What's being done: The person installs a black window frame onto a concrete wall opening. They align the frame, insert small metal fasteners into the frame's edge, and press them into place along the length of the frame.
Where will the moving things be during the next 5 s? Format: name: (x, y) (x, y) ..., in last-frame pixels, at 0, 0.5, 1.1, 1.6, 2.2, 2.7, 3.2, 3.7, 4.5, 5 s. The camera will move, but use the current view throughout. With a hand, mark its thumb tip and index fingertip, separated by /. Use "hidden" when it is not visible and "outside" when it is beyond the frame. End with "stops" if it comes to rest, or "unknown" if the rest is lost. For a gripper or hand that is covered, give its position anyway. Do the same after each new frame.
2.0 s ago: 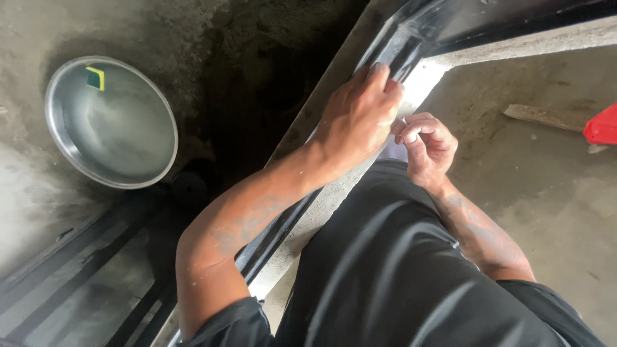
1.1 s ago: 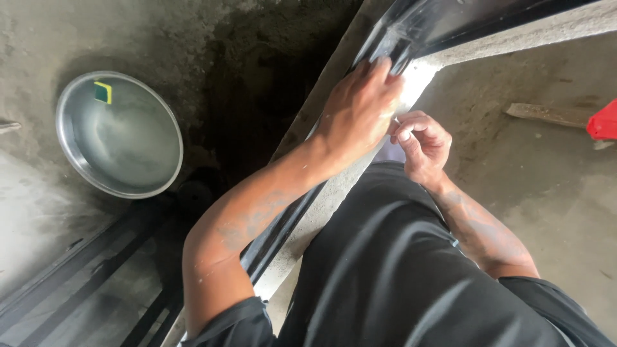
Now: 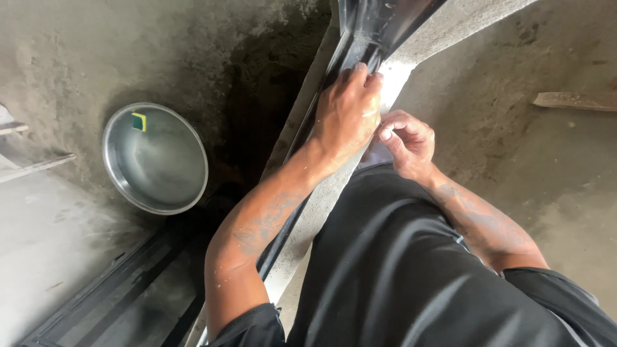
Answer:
small silver metal fastener: (378, 122) (380, 124) (383, 135) (386, 135) (390, 134) (392, 134) (391, 132) (391, 132) (393, 129) (396, 129)
left hand: (371, 92)/(376, 76) (372, 93)/(376, 77) (352, 92)/(365, 81) (361, 96)/(362, 95) (370, 96)/(369, 91) (352, 90)/(365, 81) (349, 89)/(366, 86) (352, 82)/(363, 80) (356, 78)/(366, 75) (359, 82)/(368, 77)
right hand: (381, 132)/(382, 137) (384, 135)/(383, 141) (387, 146)/(388, 152) (383, 143)/(384, 150) (387, 142)/(388, 150) (395, 141)/(394, 149) (393, 140)/(393, 148) (394, 139)/(393, 148) (397, 137)/(396, 145) (399, 136)/(398, 145)

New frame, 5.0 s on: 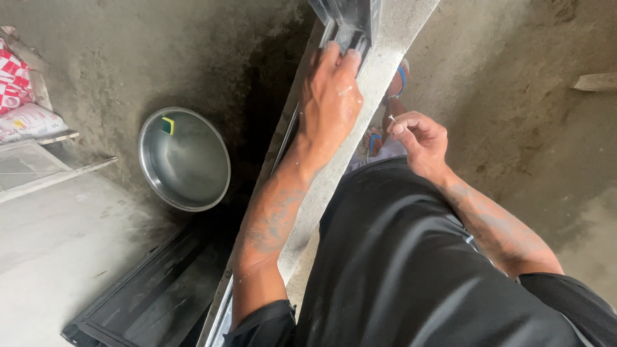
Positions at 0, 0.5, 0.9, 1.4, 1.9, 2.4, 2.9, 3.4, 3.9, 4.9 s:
small silver metal fastener: (392, 119) (395, 121) (393, 121) (393, 120) (400, 116) (306, 186) (253, 217) (255, 219) (261, 218) (239, 245)
long thin metal nail: hidden hidden hidden hidden hidden (303, 159) (242, 201) (246, 202) (252, 199) (224, 236)
left hand: (349, 72)/(357, 67) (348, 73)/(358, 69) (343, 79)/(354, 75) (343, 82)/(355, 71) (348, 106)/(346, 108) (293, 174)/(295, 166) (233, 214)/(236, 214) (237, 216)/(239, 216) (246, 213)/(248, 210) (216, 252)/(218, 251)
right hand: (395, 126)/(395, 135) (396, 126)/(397, 138) (395, 126)/(395, 137) (396, 125)/(395, 135) (399, 130)/(399, 137) (362, 134)/(358, 108) (369, 111)/(356, 69) (368, 107)/(362, 59) (367, 130)/(358, 83) (367, 161)/(364, 158)

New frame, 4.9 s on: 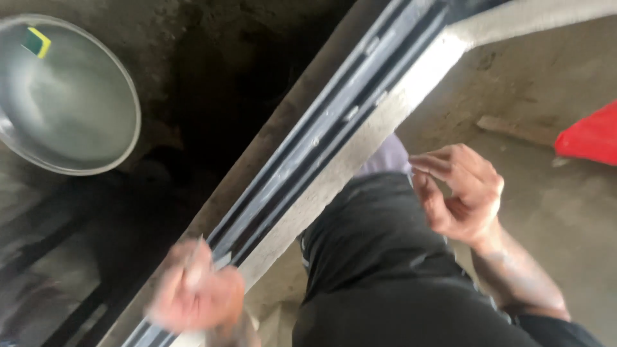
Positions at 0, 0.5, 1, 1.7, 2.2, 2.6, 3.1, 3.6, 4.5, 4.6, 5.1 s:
small silver metal fastener: (223, 260) (269, 254) (297, 247) (333, 237) (414, 119) (388, 87) (384, 87) (385, 86) (383, 88) (382, 92) (444, 74)
long thin metal nail: (198, 245) (250, 236) (185, 241) (314, 203) (343, 169) (337, 159) (330, 160) (332, 161) (329, 159) (330, 157) (293, 175)
left hand: (184, 272)/(186, 268) (238, 254)/(240, 254) (231, 224)/(217, 221) (307, 223)/(308, 213) (331, 184)/(331, 178) (321, 176)/(323, 173) (318, 177)/(319, 173) (319, 179)/(319, 174) (316, 177)/(317, 173) (317, 176)/(317, 172) (283, 196)/(280, 189)
right hand: (423, 170)/(413, 165) (384, 149)/(370, 143) (532, 115)/(532, 74) (332, 254)/(326, 234) (426, 117)/(421, 117) (395, 84)/(402, 78) (390, 81)/(396, 85) (392, 78)/(397, 80) (387, 79)/(395, 84) (384, 87)/(389, 87) (457, 73)/(455, 72)

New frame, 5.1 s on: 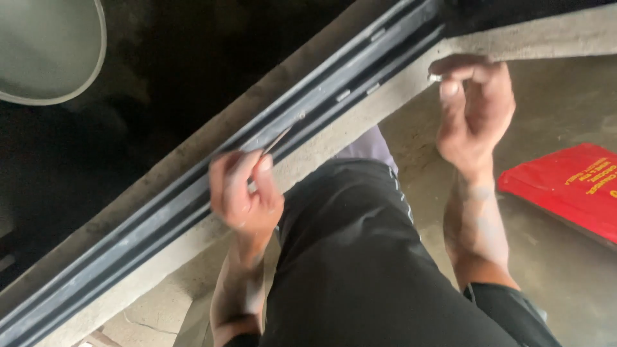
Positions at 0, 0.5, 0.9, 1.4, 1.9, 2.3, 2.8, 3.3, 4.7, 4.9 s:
small silver metal fastener: (435, 77) (326, 139) (443, 100) (419, 130) (399, 154) (408, 133) (422, 105) (378, 78) hidden hidden
long thin metal nail: (276, 141) (264, 146) (193, 175) (197, 169) (326, 116) (344, 105) hidden hidden (251, 123) (250, 123)
left hand: (262, 158)/(259, 152) (246, 163)/(244, 159) (188, 197)/(186, 192) (191, 185)/(188, 186) (313, 119)/(314, 118) (315, 117)/(334, 111) (344, 113)/(349, 110) (341, 103)/(345, 104) (240, 135)/(231, 133) (240, 135)/(231, 133)
right hand: (447, 78)/(444, 79) (347, 134)/(350, 137) (462, 103)/(462, 110) (416, 107)/(418, 107) (414, 148)/(413, 145) (448, 156)/(444, 150) (434, 102)/(433, 108) (389, 70)/(393, 72) (403, 63)/(399, 66) (404, 57)/(403, 58)

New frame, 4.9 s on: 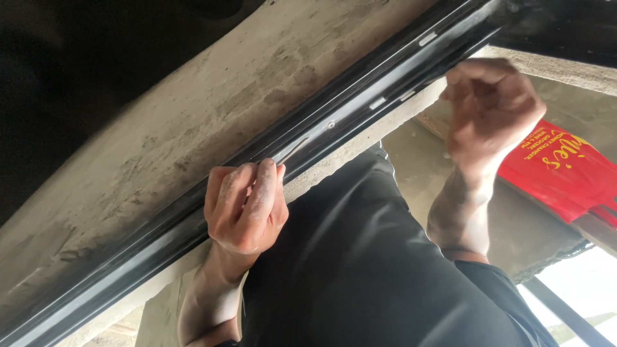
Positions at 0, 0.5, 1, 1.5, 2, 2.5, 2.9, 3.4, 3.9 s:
small silver metal fastener: hidden hidden hidden hidden hidden hidden hidden (449, 84) (452, 69)
right hand: (453, 67)/(454, 70) (448, 77)/(438, 82) (459, 75)/(441, 103) (440, 83)/(425, 103) (449, 78)/(435, 107) (442, 80)/(436, 87) (444, 80)/(446, 86) (476, 86)/(469, 90) (474, 65)/(468, 76)

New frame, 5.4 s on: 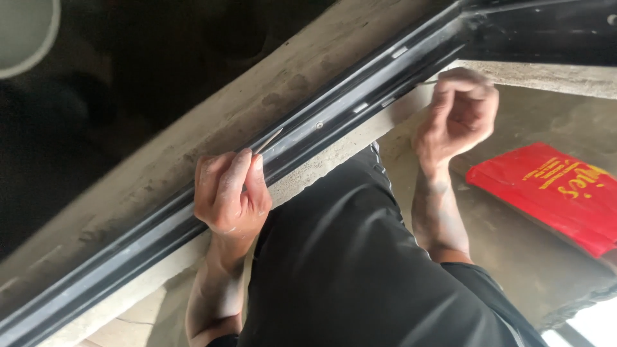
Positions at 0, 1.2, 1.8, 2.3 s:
small silver metal fastener: (427, 83) (389, 149) (370, 208) hidden
long thin metal nail: (269, 141) hidden hidden (292, 132)
left hand: (255, 158)/(251, 150) (375, 186)/(376, 185) (377, 218)/(383, 210) (279, 179)/(291, 161)
right hand: (443, 81)/(438, 88) (420, 149)/(412, 152) (370, 203)/(368, 201) (464, 131)/(446, 128)

